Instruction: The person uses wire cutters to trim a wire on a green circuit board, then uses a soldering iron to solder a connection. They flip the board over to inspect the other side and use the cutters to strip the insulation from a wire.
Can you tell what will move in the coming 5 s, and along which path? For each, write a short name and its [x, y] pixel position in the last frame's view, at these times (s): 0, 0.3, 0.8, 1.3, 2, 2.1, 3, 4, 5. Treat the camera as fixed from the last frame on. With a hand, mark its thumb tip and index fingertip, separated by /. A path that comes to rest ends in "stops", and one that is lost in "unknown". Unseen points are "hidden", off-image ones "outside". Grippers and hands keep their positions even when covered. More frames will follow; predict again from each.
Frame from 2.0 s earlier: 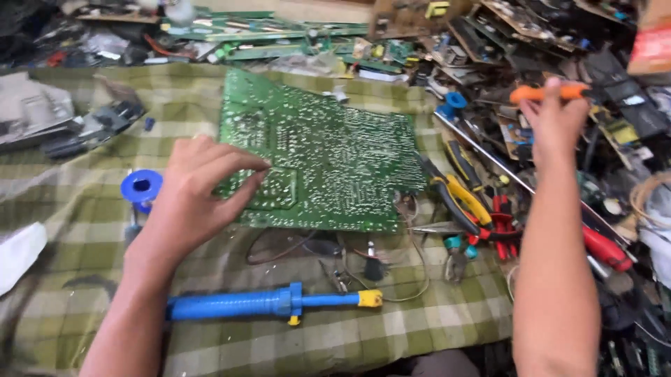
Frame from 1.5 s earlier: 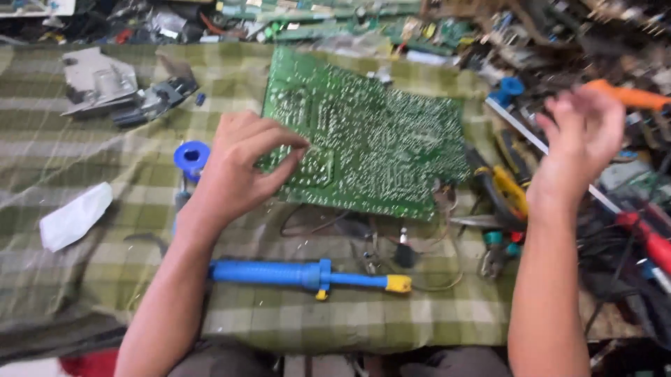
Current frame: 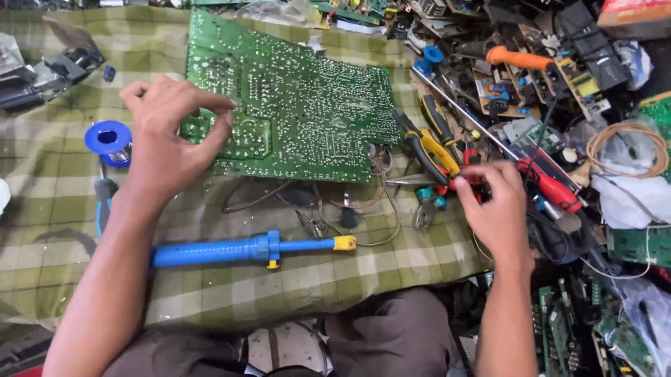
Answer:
yellow and black wire cutters: [428, 152] [421, 145] [410, 116] [307, 140] [310, 134] [309, 134] [306, 139] stops
right hand: [460, 179]/[463, 174] [419, 165]/[431, 151] [400, 131]/[399, 123] [301, 145]/[318, 149] [308, 138]/[325, 145] [306, 138]/[323, 145] [301, 147]/[321, 154] [295, 140]/[315, 149] [301, 146]/[319, 126]

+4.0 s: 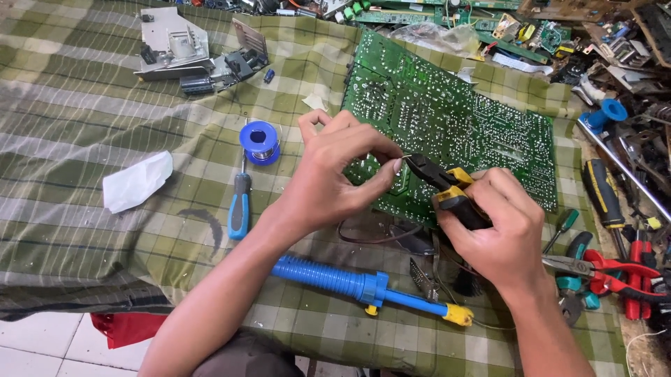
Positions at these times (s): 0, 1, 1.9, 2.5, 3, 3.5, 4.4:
left hand: [398, 163]/[400, 160] [398, 166]/[400, 164] [402, 176]/[401, 170] [402, 168]/[398, 165] [402, 166]/[398, 163] [404, 173]/[402, 167] [406, 179]/[405, 172]
right hand: [443, 191]/[465, 208] [445, 198]/[478, 185] [451, 200]/[470, 177] [449, 192]/[479, 210] [440, 194]/[474, 211] [441, 194]/[477, 213] [450, 199]/[483, 224]

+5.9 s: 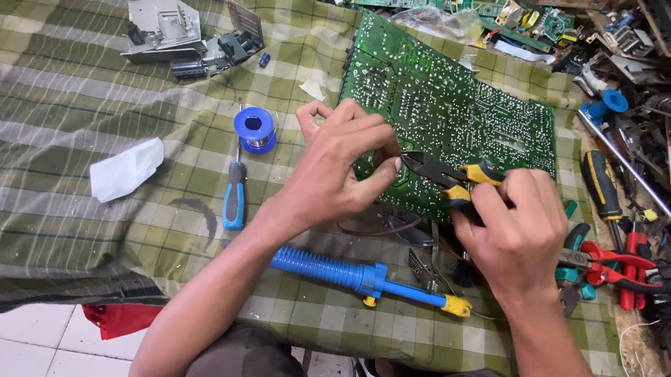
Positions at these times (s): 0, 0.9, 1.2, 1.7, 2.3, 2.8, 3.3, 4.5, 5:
yellow and black wire cutters: [463, 184] [610, 154] [592, 164] [582, 208] stops
left hand: [394, 164]/[388, 170] [398, 166]/[391, 171] [411, 168]/[408, 156] [396, 156]/[427, 159] [415, 174]/[413, 178] [395, 180]/[420, 174] [344, 148]/[383, 161] [377, 169]/[381, 148] [385, 160]/[358, 155]
right hand: [463, 183]/[487, 211] [567, 153]/[585, 152] [569, 174]/[593, 196] [581, 166]/[590, 159] [429, 188]/[435, 176] [430, 185]/[440, 177] [475, 171]/[482, 169] unknown

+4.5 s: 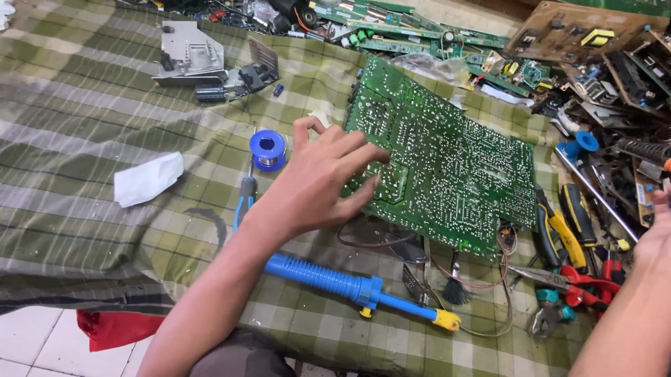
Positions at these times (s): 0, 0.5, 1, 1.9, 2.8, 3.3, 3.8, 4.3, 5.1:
orange-handled soldering iron: hidden hidden [648, 176] [488, 213] stops
left hand: [381, 184]/[385, 167] [388, 176]/[365, 171] [385, 180]/[375, 177] stops

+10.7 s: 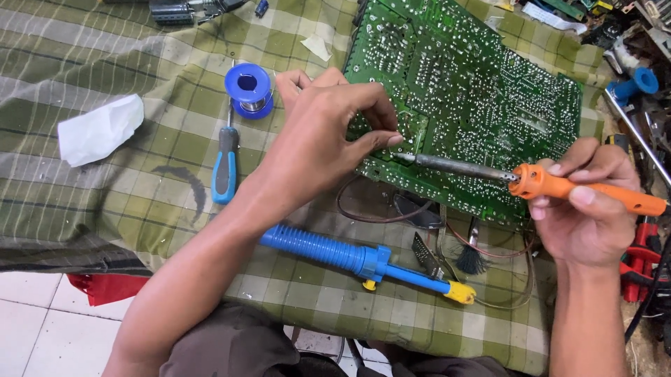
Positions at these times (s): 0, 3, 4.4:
orange-handled soldering iron: [527, 181] hidden outside
left hand: [402, 145]/[390, 131] [408, 129]/[390, 125] [409, 141]/[396, 138]

